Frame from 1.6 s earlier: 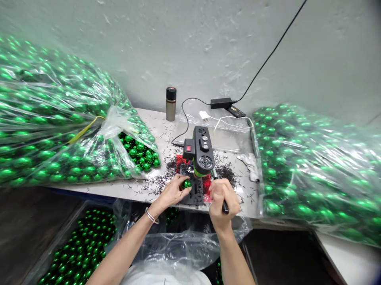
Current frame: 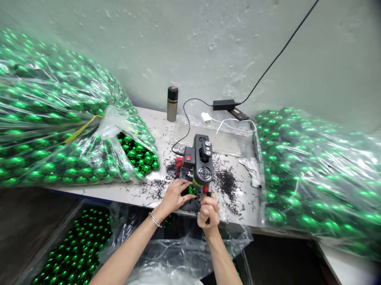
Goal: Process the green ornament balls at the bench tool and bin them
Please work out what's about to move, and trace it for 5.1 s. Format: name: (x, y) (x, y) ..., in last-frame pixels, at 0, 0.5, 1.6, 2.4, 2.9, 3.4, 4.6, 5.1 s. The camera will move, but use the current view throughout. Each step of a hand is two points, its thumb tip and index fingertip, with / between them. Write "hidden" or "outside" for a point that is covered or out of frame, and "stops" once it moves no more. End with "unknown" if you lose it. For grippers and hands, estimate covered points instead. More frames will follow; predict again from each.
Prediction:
black drill press lever: (208, 215) (226, 218) (226, 216) (221, 219) (212, 217) (231, 211) (223, 215) (222, 217)
green ornament ball: (192, 189) (188, 216) hidden hidden hidden hidden hidden hidden
green ornament ball: hidden hidden (182, 184) (193, 189) (193, 189) (189, 191) hidden hidden
green ornament ball: hidden hidden hidden hidden hidden hidden (182, 185) (191, 189)
left hand: (196, 195)/(193, 185) (192, 229)/(191, 204) (186, 186)/(184, 179) (195, 192)/(192, 184) (196, 193)/(193, 184) (193, 198)/(190, 187) (186, 188)/(186, 180) (193, 191)/(193, 183)
right hand: (207, 209)/(200, 212) (220, 199)/(214, 214) (219, 196)/(213, 212) (215, 203)/(209, 214) (211, 210)/(203, 212) (222, 193)/(217, 210) (218, 197)/(211, 212) (217, 199)/(210, 212)

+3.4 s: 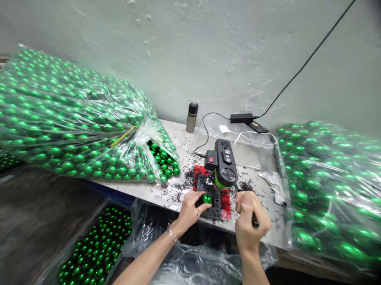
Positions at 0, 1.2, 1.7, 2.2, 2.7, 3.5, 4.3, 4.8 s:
black drill press lever: (252, 217) (244, 220) (243, 222) (234, 226) (235, 226) (244, 221) stops
green ornament ball: hidden (200, 192) (208, 197) (210, 198) (210, 198) hidden hidden hidden
green ornament ball: hidden hidden hidden hidden hidden (177, 167) (206, 192) (213, 196)
left hand: (211, 206)/(207, 195) (205, 195)/(203, 188) (210, 200)/(210, 191) (214, 202)/(211, 192) (213, 202)/(211, 191) (176, 170)/(177, 168) (206, 192)/(203, 189) (211, 201)/(210, 192)
right hand: (243, 199)/(238, 215) (238, 203)/(231, 217) (238, 205)/(230, 217) (230, 214)/(223, 221) (232, 212)/(225, 220) (237, 202)/(232, 217) stops

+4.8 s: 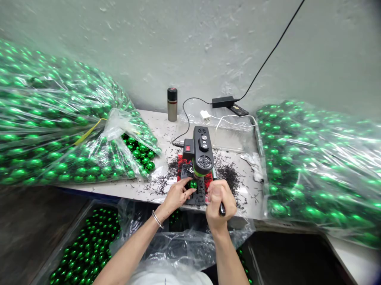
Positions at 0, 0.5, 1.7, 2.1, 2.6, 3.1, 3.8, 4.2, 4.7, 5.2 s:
black drill press lever: (221, 206) (213, 209) (223, 201) (221, 201) (220, 202) (219, 203) (218, 204) (218, 205) (218, 205) (212, 209)
green ornament ball: (193, 184) (193, 184) (168, 212) hidden hidden hidden hidden hidden hidden hidden
green ornament ball: hidden hidden hidden (156, 162) (184, 183) (191, 183) (190, 181) (191, 179) (193, 184) (193, 184)
left hand: (195, 188)/(194, 179) (195, 188)/(195, 181) (155, 175)/(162, 169) (158, 166)/(159, 158) (185, 182)/(183, 178) (195, 185)/(193, 178) (192, 182)/(192, 175) (194, 182)/(193, 174) (196, 189)/(195, 178) (196, 189)/(195, 179)
right hand: (215, 189)/(209, 203) (210, 200)/(204, 206) (216, 184)/(212, 200) (215, 186)/(211, 201) (215, 186)/(210, 202) (214, 188)/(209, 203) (214, 189)/(209, 203) (214, 189)/(208, 203) (214, 190)/(207, 204) (209, 198)/(204, 206)

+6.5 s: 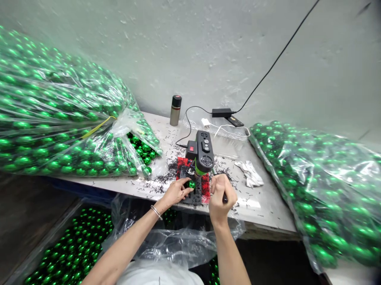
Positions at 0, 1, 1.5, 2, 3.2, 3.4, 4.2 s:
black drill press lever: (224, 195) (219, 198) (219, 200) (218, 200) (210, 207) (209, 206) (218, 201)
green ornament ball: hidden hidden (155, 155) (186, 183) (192, 184) (192, 184) (171, 225)
left hand: (193, 189)/(193, 181) (155, 160)/(157, 156) (159, 156)/(158, 152) (188, 184)/(187, 181) (194, 190)/(192, 182) (194, 189)/(192, 182) (160, 170)/(161, 165)
right hand: (218, 181)/(212, 193) (215, 183)/(210, 195) (214, 185)/(209, 197) (214, 186)/(208, 199) (209, 199)/(202, 203) (207, 199)/(201, 203) (214, 188)/(209, 200)

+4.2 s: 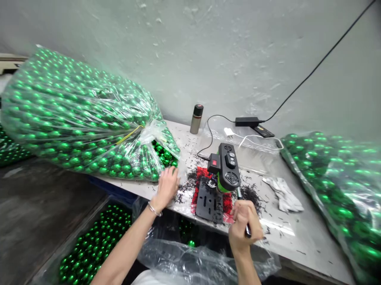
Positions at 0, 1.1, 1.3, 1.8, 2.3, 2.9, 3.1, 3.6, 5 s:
black drill press lever: (246, 226) (245, 226) (244, 227) (241, 229) (234, 230) (253, 221) (250, 225) (246, 224) (242, 228)
green ornament ball: hidden (209, 195) (211, 197) (211, 199) (212, 200) (210, 199) (205, 215) hidden hidden
green ornament ball: hidden hidden hidden hidden hidden hidden hidden (177, 163) (211, 200)
left hand: (179, 179)/(181, 173) (212, 198)/(209, 191) (212, 201)/(210, 193) (214, 203)/(212, 194) (213, 203)/(212, 194) (211, 204)/(210, 195) (205, 220)/(203, 199) (177, 167)/(179, 162) (214, 203)/(211, 194)
right hand: (241, 209)/(234, 222) (239, 209)/(232, 221) (239, 209)/(232, 221) (237, 213)/(231, 223) (233, 220)/(224, 223) (245, 204)/(238, 215) (244, 204)/(238, 220) (240, 207)/(234, 222) (237, 212)/(230, 222)

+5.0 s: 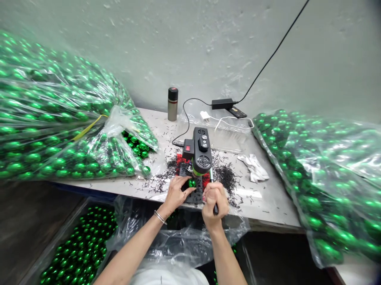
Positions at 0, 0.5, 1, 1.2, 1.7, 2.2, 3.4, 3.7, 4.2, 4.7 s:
black drill press lever: (215, 205) (210, 207) (219, 202) (223, 198) (217, 202) (216, 203) (215, 205) (211, 207) (207, 206) (219, 203)
green ornament ball: (192, 184) (192, 184) (192, 183) (189, 195) hidden hidden hidden hidden hidden hidden
green ornament ball: hidden hidden hidden hidden hidden (163, 162) (192, 183) (192, 183) (192, 183) (187, 220)
left hand: (194, 186)/(191, 178) (194, 186)/(192, 179) (194, 186)/(192, 178) (194, 204)/(190, 187) (149, 152)/(151, 154) (167, 165)/(165, 157) (195, 185)/(192, 178) (195, 187)/(193, 179) (195, 187)/(193, 179) (190, 212)/(185, 187)
right hand: (211, 191)/(205, 202) (208, 199)/(201, 203) (215, 189)/(207, 197) (216, 181)/(210, 195) (212, 187)/(206, 199) (211, 188)/(205, 200) (210, 190)/(204, 201) (208, 197)/(201, 203) (205, 198)/(200, 203) (214, 187)/(208, 200)

